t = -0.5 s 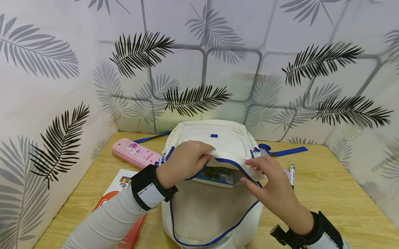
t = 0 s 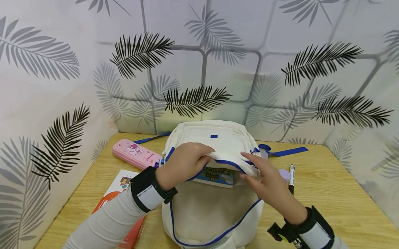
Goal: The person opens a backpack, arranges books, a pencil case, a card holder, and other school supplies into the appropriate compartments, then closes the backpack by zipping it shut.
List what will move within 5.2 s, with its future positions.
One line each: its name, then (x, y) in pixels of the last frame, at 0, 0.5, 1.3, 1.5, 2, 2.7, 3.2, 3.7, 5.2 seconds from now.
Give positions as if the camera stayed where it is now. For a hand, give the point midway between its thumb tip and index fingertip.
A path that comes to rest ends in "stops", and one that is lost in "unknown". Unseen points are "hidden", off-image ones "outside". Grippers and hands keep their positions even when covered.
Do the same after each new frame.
red and white textbook: (116, 198) (116, 198) (116, 198) (116, 198) (121, 209) (121, 209) (120, 208) (125, 205) (116, 216)
left hand: (213, 153) (211, 160) (138, 167) (129, 173) (123, 192) (126, 195) (125, 194) (121, 191) (111, 198)

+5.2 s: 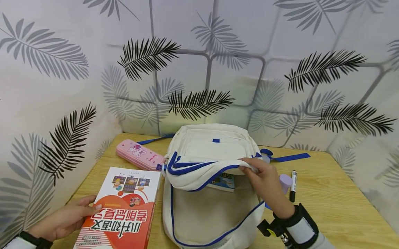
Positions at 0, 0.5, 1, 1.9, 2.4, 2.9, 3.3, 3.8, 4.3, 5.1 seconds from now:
red and white textbook: (122, 211) (148, 214) (179, 218) (210, 207) (211, 199) (212, 191) (218, 191) (221, 188) (223, 182) (226, 180)

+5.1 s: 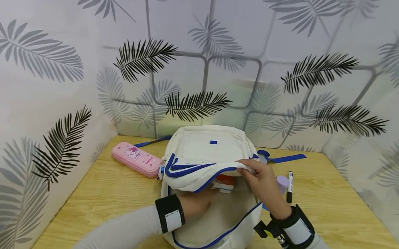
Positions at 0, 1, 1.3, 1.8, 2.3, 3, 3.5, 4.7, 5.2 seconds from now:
white backpack with blue trim: (212, 174) (211, 178) (212, 179) (211, 181) stops
left hand: (217, 189) (161, 174) (166, 172) (169, 168) (169, 170) (166, 178) (168, 175) (166, 185) (166, 198)
right hand: (236, 162) (235, 176) (234, 186) (233, 206) (232, 216) (222, 224) (208, 229) (200, 231) (202, 230)

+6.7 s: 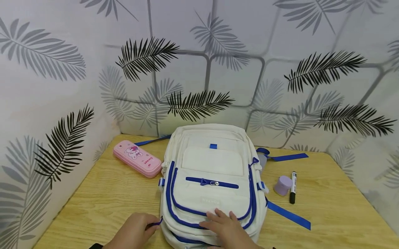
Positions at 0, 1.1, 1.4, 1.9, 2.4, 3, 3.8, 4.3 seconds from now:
left hand: (164, 220) (178, 233) (185, 235) (181, 238) unknown
right hand: (201, 225) (203, 214) (204, 214) (194, 228) (177, 240) (179, 242) (192, 248) unknown

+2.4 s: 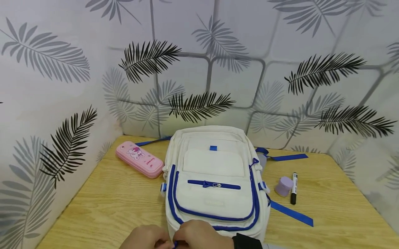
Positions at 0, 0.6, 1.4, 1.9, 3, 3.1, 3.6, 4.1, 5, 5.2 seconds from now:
right hand: (178, 240) (181, 241) (193, 247) unknown

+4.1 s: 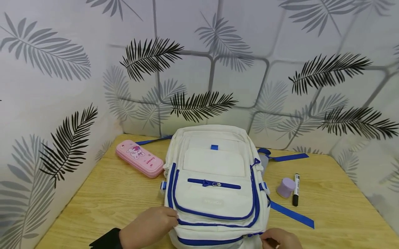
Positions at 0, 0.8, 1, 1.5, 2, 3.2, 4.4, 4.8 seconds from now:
white backpack with blue trim: (215, 183) (211, 181) (210, 181) stops
left hand: (181, 219) (170, 212) (168, 212) (195, 226) (201, 234) (199, 236) (196, 229) (183, 218)
right hand: (256, 231) (271, 227) (270, 225) (269, 216) (266, 207) (262, 174) (253, 159) (257, 168)

